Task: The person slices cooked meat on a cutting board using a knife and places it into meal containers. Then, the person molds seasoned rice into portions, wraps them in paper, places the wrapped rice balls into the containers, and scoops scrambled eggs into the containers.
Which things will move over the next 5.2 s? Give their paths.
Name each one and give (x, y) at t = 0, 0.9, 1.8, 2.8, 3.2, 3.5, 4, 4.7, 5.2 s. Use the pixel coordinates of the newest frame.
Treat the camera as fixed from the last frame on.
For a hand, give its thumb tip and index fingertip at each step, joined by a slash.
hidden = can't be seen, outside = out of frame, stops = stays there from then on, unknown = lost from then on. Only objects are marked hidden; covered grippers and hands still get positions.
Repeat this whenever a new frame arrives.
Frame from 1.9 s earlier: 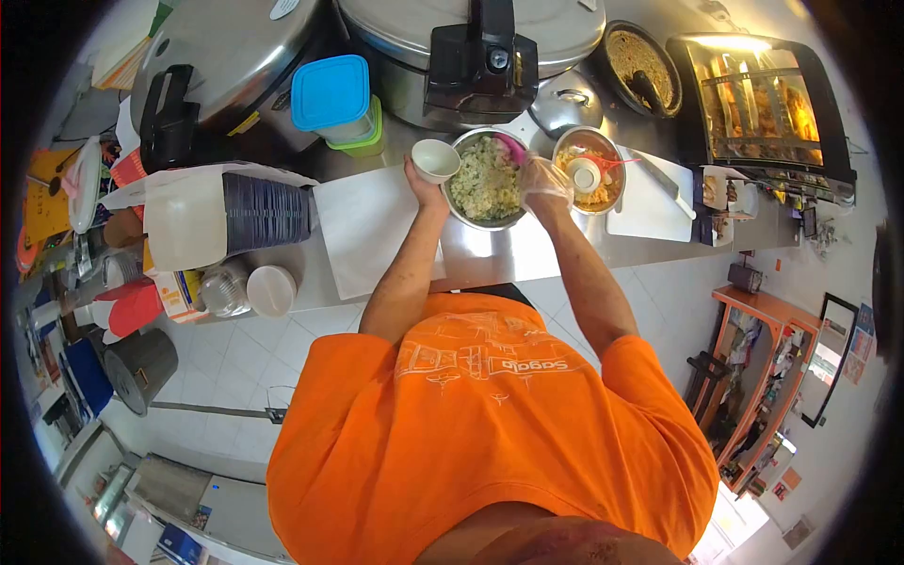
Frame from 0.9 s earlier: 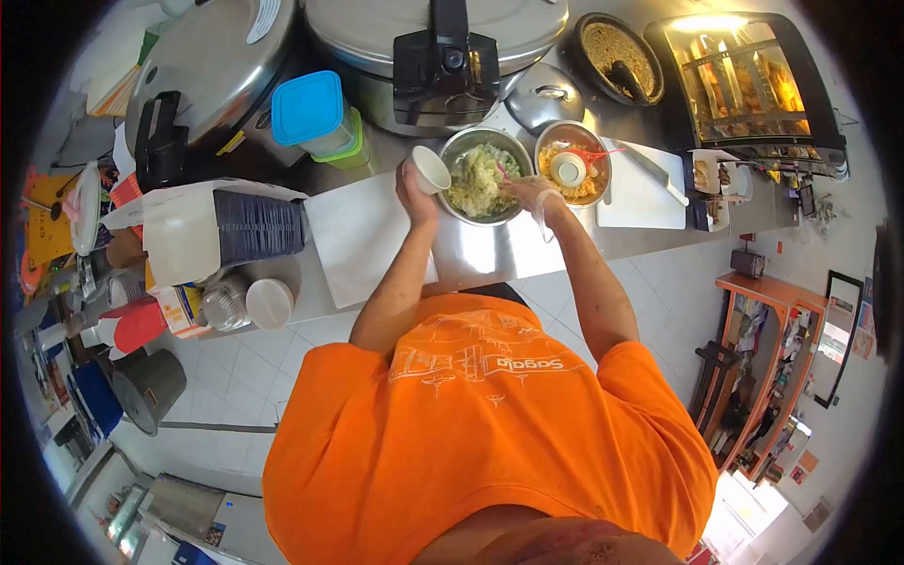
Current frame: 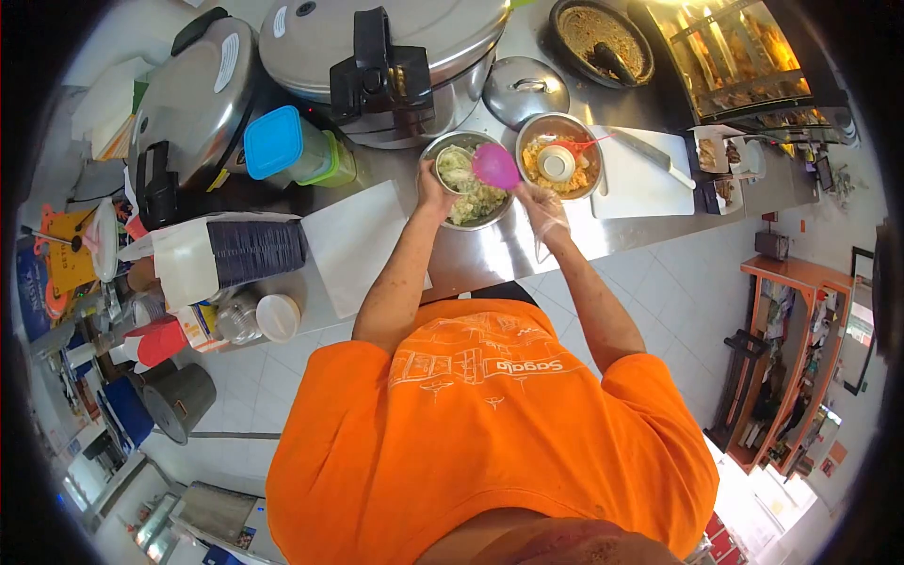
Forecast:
small white cup mold: (456, 169) (408, 180) (453, 178) (455, 180) (367, 230) (364, 245) (472, 174) (446, 175) (446, 175)
pink rice paddle: (499, 168) (479, 169) (469, 176) (465, 169) (474, 165) (473, 176) stops
molded green rice portion: (456, 169) (410, 180) hidden (456, 187) (367, 230) (364, 239) (361, 251) stops
left hand: (433, 158)/(453, 152) (379, 180)/(390, 172) (420, 174)/(434, 164) (431, 163)/(454, 156) (343, 227)/(359, 214) (380, 249)/(358, 237) (488, 187)/(470, 161) (353, 305)/(352, 295) (343, 293)/(343, 292)
right hand: (515, 186)/(510, 188) (497, 180)/(500, 184) (487, 206)/(487, 183) (484, 188)/(487, 199) (483, 184)/(495, 172) (502, 204)/(510, 197) (559, 214)/(564, 214) (425, 265)/(427, 262) (405, 294)/(411, 279)

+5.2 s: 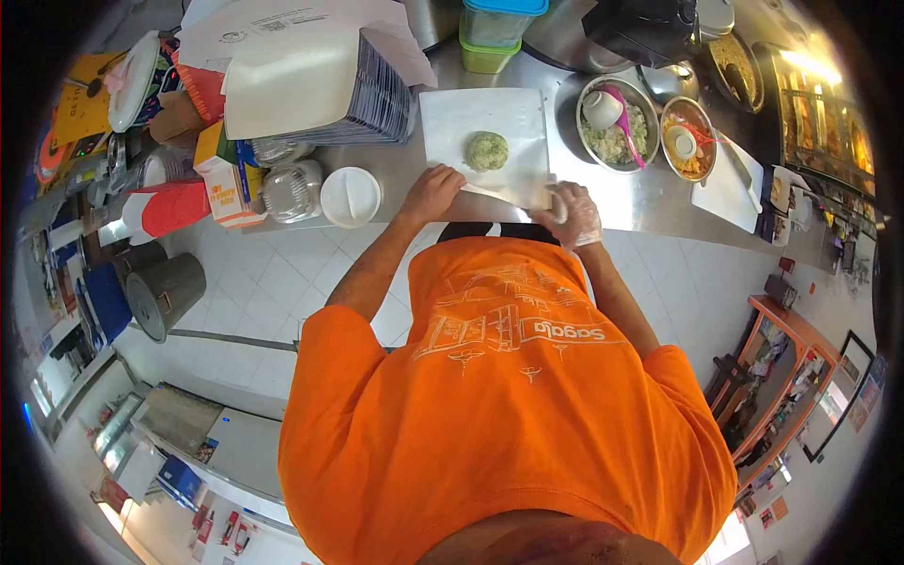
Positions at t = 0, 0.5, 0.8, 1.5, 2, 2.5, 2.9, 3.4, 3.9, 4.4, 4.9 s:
left hand: (461, 186)/(460, 185) (460, 194)/(460, 188) (463, 189)/(458, 183) (454, 159)/(449, 152) (442, 142)/(437, 139) (449, 150)/(444, 144) (470, 119)/(467, 110) (469, 120)/(472, 112) (471, 118)/(466, 98) (465, 114)/(465, 102) (464, 125)/(468, 117)
right hand: (543, 207)/(551, 194) (533, 198)/(533, 188) (532, 195)/(535, 184) (534, 164)/(536, 164) (531, 145)/(538, 151) (528, 153)/(541, 156) (536, 141)/(546, 139) (532, 116)/(537, 105) (523, 106)/(522, 95) (521, 111)/(522, 91) (529, 125)/(528, 122)

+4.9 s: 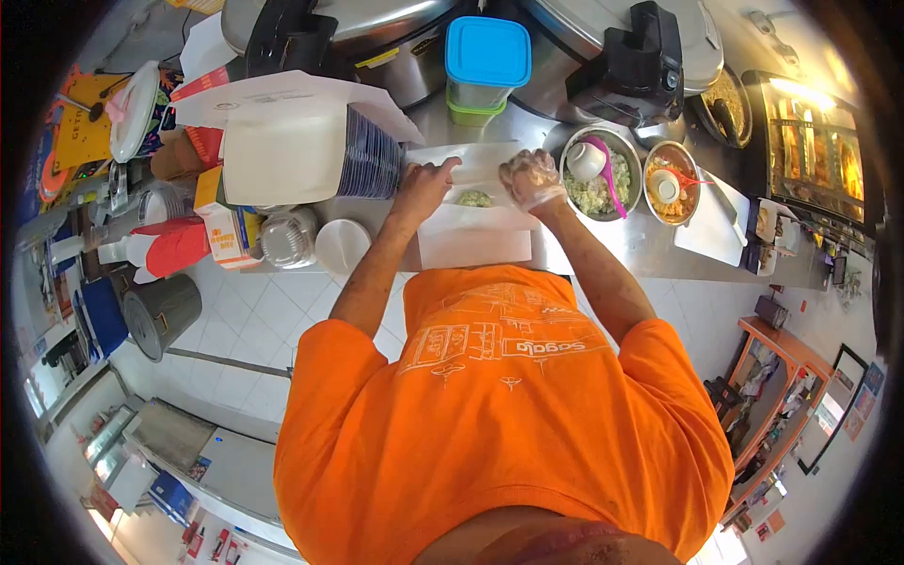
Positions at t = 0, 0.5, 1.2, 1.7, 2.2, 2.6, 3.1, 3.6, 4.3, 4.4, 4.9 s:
white wrapping paper sheet: (476, 194) (479, 214) (485, 212) (472, 212) (471, 209) (473, 215) (472, 210) (473, 209) (512, 190) (525, 181) (605, 234)
left hand: (450, 184)/(454, 176) (447, 227)/(454, 224) (462, 221)/(472, 207) (446, 227)/(454, 217) (451, 206)/(451, 192) (451, 235)/(454, 220) (448, 223)/(452, 216) (446, 218)/(449, 211) (503, 171)/(514, 161) (509, 165)/(513, 148) (623, 205)/(633, 192)
right hand: (512, 183)/(512, 179) (515, 233)/(510, 224) (514, 224)/(513, 214) (504, 227)/(500, 218) (497, 209)/(503, 197) (502, 238)/(496, 218) (492, 209)/(499, 201) (499, 213)/(500, 209) (508, 210)/(508, 191) (521, 204)/(522, 188) (608, 269)/(620, 266)

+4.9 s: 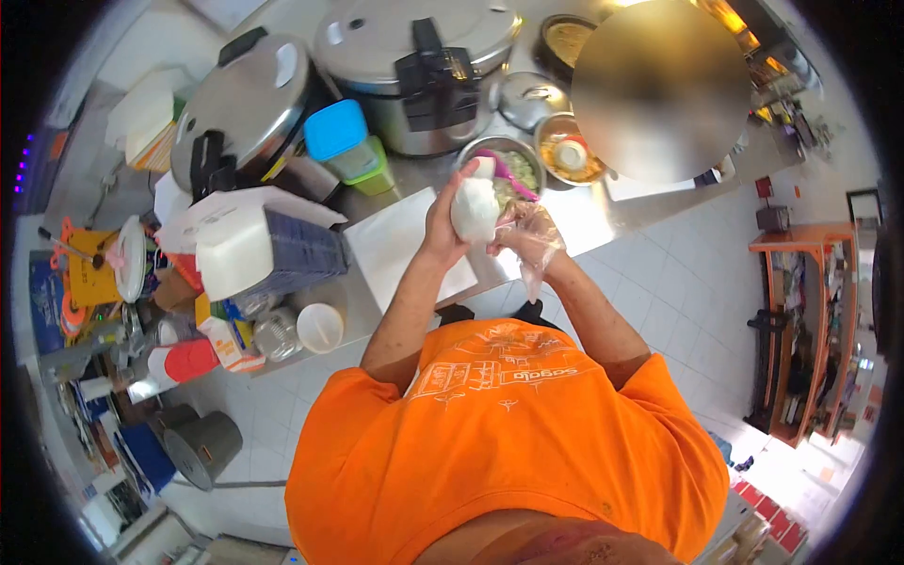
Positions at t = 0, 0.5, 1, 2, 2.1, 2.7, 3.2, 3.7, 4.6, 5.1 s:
small white cup mold: (478, 172) (478, 172) (478, 172) (478, 172) (478, 172) (485, 174) (439, 182) (459, 177) (485, 184) (491, 179)
pink rice paddle: (508, 177) (508, 177) (508, 177) (508, 177) (508, 177) (498, 166) (514, 182) (513, 189) (531, 176) (509, 177)
white wrapping paper sheet: (475, 209) (668, 275) (695, 188) (718, 161) (718, 161) hidden hidden hidden hidden hidden
left hand: (453, 174)/(476, 163) (697, 249)/(684, 229) (686, 167)/(678, 180) (683, 153)/(672, 143) (630, 151)/(621, 142) (477, 190)/(486, 156) (440, 187)/(431, 178) (462, 174)/(443, 179) (494, 190)/(466, 174) (475, 161)/(490, 169)
right hand: (490, 235)/(500, 227) (685, 257)/(672, 250) (711, 174)/(698, 175) (722, 172)/(721, 171) (700, 179)/(698, 177) (513, 179)/(520, 174) (531, 173)/(545, 177) (516, 195)/(528, 205) (535, 186)/(534, 188) (533, 201)/(531, 190)

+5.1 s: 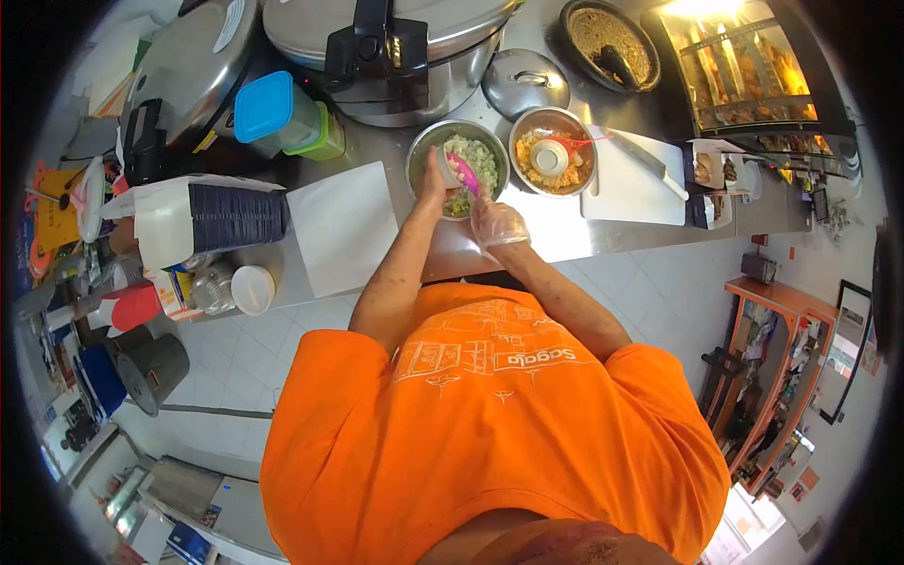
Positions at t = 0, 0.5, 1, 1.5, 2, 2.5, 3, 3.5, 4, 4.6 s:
small white cup mold: (448, 168) (444, 173) (443, 178) (443, 181) (428, 184) (435, 179) (390, 192) (343, 219) (337, 225) (445, 179)
molded green rice portion: hidden (446, 174) (446, 177) (447, 183) (443, 180) (440, 177) (392, 192) hidden hidden hidden
left hand: (430, 147)/(450, 155) (417, 160)/(435, 160) (425, 158)/(440, 164) (428, 159)/(446, 169) (413, 167)/(432, 165) (413, 165)/(436, 165) (363, 187)/(392, 178) (358, 227)/(337, 210) (350, 228)/(328, 214) (359, 217)/(348, 209)
right hand: (481, 210)/(485, 194) (482, 191)/(478, 189) (489, 181)/(486, 192) (471, 184)/(465, 177) (464, 197)/(456, 193) (475, 176)/(465, 180) (467, 196)/(464, 190) (493, 203)/(500, 187) (562, 219)/(566, 208) (554, 214)/(554, 216)

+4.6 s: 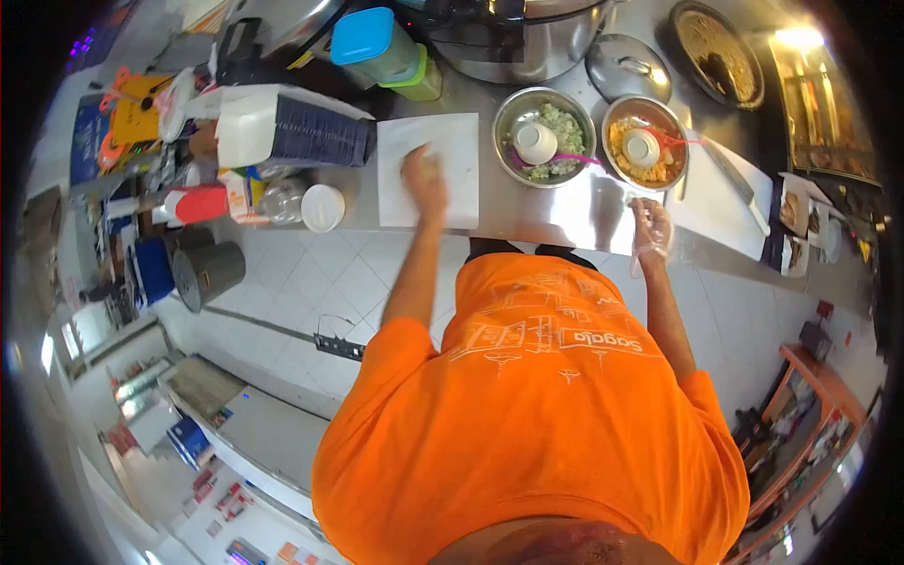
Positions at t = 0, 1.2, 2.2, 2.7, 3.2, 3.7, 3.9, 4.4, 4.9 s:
white wrapping paper sheet: (435, 171) (402, 158) (401, 160) (410, 167) (411, 167) (401, 165) (407, 162) (417, 156) (420, 155)
left hand: (440, 157)/(431, 148) (386, 196)/(386, 195) (384, 191)/(383, 184) (385, 197)/(386, 193) (381, 204)/(393, 196) (385, 197)/(390, 190) (385, 181)/(386, 184) stops
right hand: (634, 202)/(633, 205) (431, 218)/(440, 197) (436, 198)/(446, 186) (469, 168)/(476, 180) (409, 181)/(405, 171) (417, 165)/(421, 144) (446, 203)/(455, 175) (471, 174)/(475, 179) (466, 169)/(474, 171)

